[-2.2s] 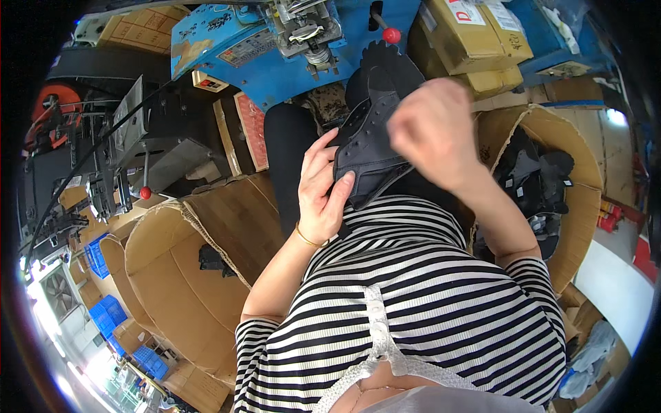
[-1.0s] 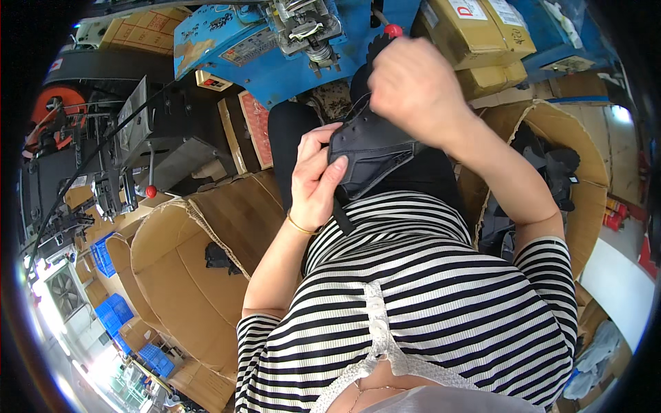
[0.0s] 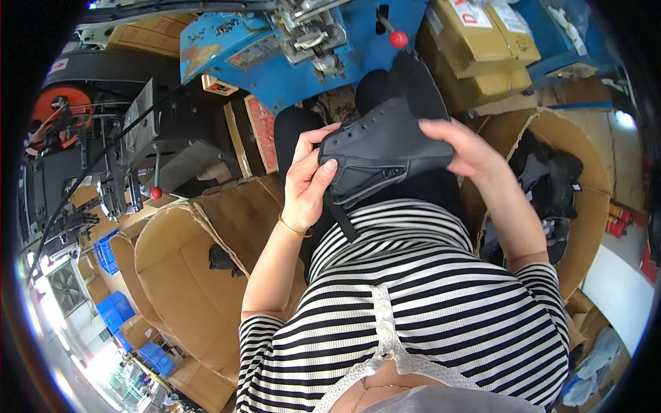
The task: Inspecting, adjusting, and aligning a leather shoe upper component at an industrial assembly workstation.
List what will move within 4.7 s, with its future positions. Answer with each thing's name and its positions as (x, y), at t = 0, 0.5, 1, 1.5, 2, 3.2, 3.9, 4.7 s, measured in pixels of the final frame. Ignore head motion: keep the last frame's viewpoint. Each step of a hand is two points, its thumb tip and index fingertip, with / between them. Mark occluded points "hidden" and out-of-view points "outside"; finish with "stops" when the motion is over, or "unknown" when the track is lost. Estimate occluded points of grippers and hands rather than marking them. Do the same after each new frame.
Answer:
black leather boot upper: (387, 142) (360, 88) (356, 77) (342, 85) (340, 82) (318, 75) (314, 77) (305, 76)
left hand: (337, 163)/(349, 147) (301, 61)/(305, 66) (291, 47)/(298, 52) (288, 43)/(295, 51) (290, 43)/(297, 51) (279, 36)/(280, 44) (277, 47)/(274, 49) (282, 32)/(279, 29)
right hand: (422, 116)/(397, 128) (424, 57)/(404, 62) (420, 46)/(404, 52) (397, 42)/(382, 55) (400, 42)/(390, 49) (346, 25)/(336, 31) (343, 46)/(332, 54) (320, 42)/(316, 47)

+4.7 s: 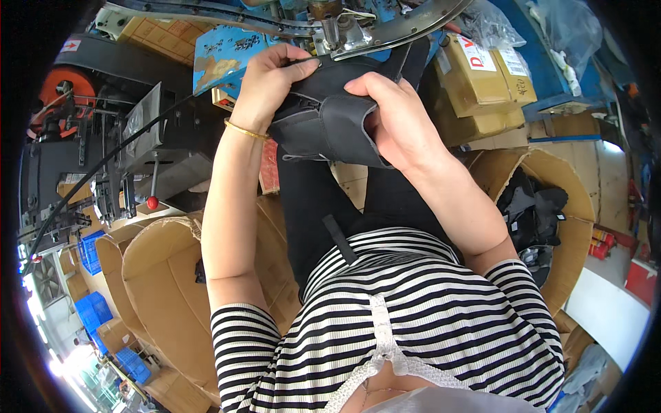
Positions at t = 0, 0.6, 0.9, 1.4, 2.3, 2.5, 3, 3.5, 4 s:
black leather boot upper: (333, 112) (336, 112) (337, 110) (330, 111) (327, 113) (328, 119) (313, 111) stops
left hand: (313, 62)/(310, 58) (320, 63)/(314, 62) (324, 66)/(316, 68) (325, 73)/(322, 72) (325, 68)/(323, 71) (333, 80)/(326, 88) (325, 64)/(318, 67) stops
right hand: (356, 84)/(349, 86) (366, 84)/(357, 89) (366, 84)/(358, 91) (342, 104)/(335, 96) (350, 92)/(335, 95) (341, 119)/(328, 112) (321, 97)/(315, 89) (331, 93)/(328, 93) (330, 91)/(321, 92)

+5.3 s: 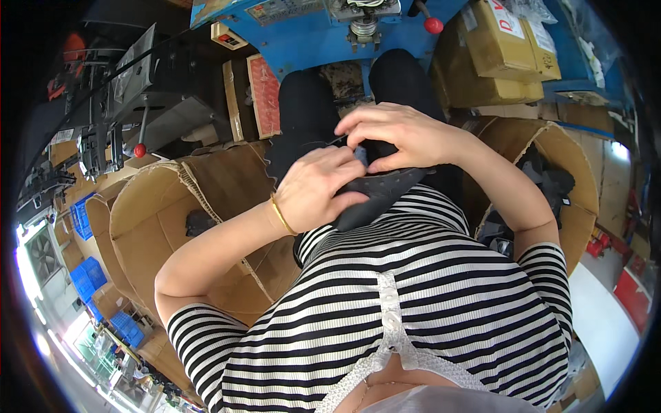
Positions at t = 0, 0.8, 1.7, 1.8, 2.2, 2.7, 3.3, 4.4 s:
black leather boot upper: (362, 186) (340, 161) (336, 165) (330, 165) (322, 166) (346, 174) (369, 150) (382, 46)
left hand: (359, 197)/(358, 172) (374, 200)/(382, 183) (355, 224)/(363, 212) (349, 220)/(352, 212) (344, 219)/(339, 212) (351, 193)/(344, 178) (335, 190)/(342, 116) outside
right hand: (371, 164)/(364, 145) (393, 162)/(370, 155) (382, 190)/(370, 179) (374, 190)/(362, 186) (371, 197)/(362, 199) (385, 199)/(360, 171) (419, 159)/(403, 129) (433, 49)/(411, 26)

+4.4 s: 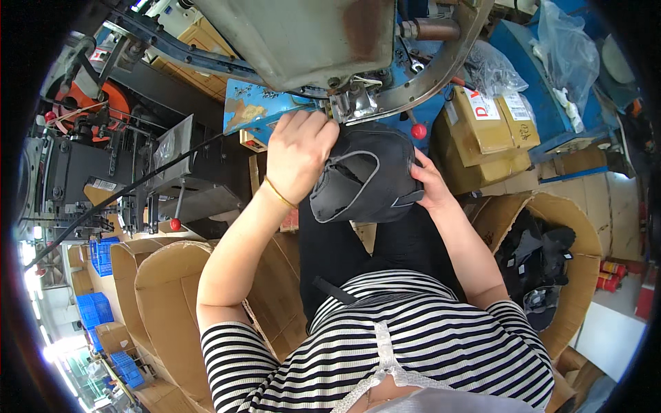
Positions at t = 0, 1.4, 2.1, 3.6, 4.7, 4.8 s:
black leather boot upper: (367, 173) (363, 170) (357, 170) (346, 172) stops
left hand: (324, 142)/(331, 132) (308, 153)/(322, 137) (304, 158)/(313, 144) (301, 158)/(314, 144) (307, 169)/(309, 153) (303, 177)/(310, 154)
right hand: (410, 166)/(394, 144) (400, 162)/(388, 138) (393, 155)/(389, 137) (378, 157)/(383, 141) (372, 151)/(376, 136) (372, 156)/(375, 137)

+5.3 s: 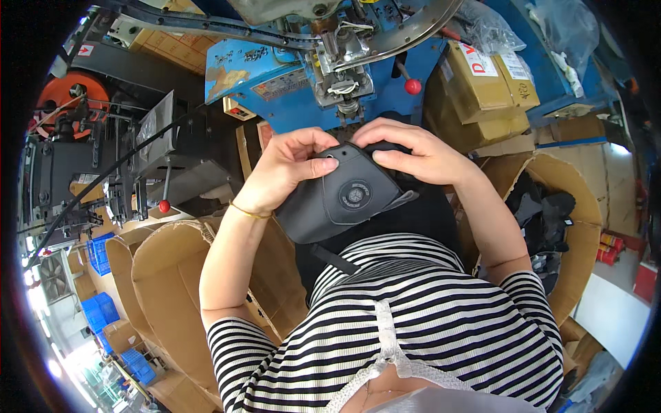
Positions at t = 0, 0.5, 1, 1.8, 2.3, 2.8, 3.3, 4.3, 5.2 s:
black leather boot upper: (343, 193) (346, 194) (338, 151) (337, 141) (322, 154) (178, 305) hidden hidden hidden
black leather boot upper: hidden hidden hidden hidden hidden (494, 240) (496, 229) (409, 209) (381, 215)
left hand: (335, 162)/(339, 151) (343, 156)/(343, 144) (322, 103)/(326, 98) (322, 81)/(323, 88) (302, 104)/(307, 104) (158, 258)/(145, 248) (255, 183)/(252, 166) (393, 230)/(397, 225) (386, 240)/(375, 218)
right hand: (377, 160)/(362, 144) (386, 194)/(365, 166) (369, 132)/(366, 106) (363, 103)/(366, 94) (346, 135)/(348, 105) (509, 223)/(518, 221) (500, 227)/(508, 228) (396, 272)/(395, 257) (378, 209)/(391, 198)

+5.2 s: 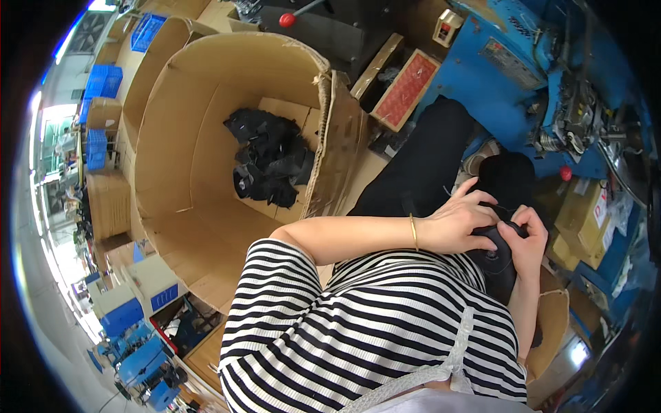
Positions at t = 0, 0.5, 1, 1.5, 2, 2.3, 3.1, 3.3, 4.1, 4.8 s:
black leather boot upper: (500, 232) (511, 240) (529, 219) (555, 207) (556, 182) (554, 180) (557, 173) (557, 173) (557, 166) (561, 164)
left hand: (487, 253)/(493, 229) (489, 263)/(488, 238) (511, 223)/(522, 206) (555, 175)/(550, 164) (569, 126)/(551, 127) (566, 122)/(544, 125) (563, 120)/(539, 124) (560, 121)/(535, 124) (563, 118)/(530, 123) (570, 118)/(559, 109)
right hand: (501, 226)/(518, 231) (508, 229)/(524, 234) (552, 237)/(540, 220) (568, 224)/(563, 208) (596, 202)/(585, 180) (597, 209)/(581, 187) (589, 192)/(582, 189) (590, 193)/(583, 190) (590, 185)/(580, 177) (588, 170)/(582, 156)

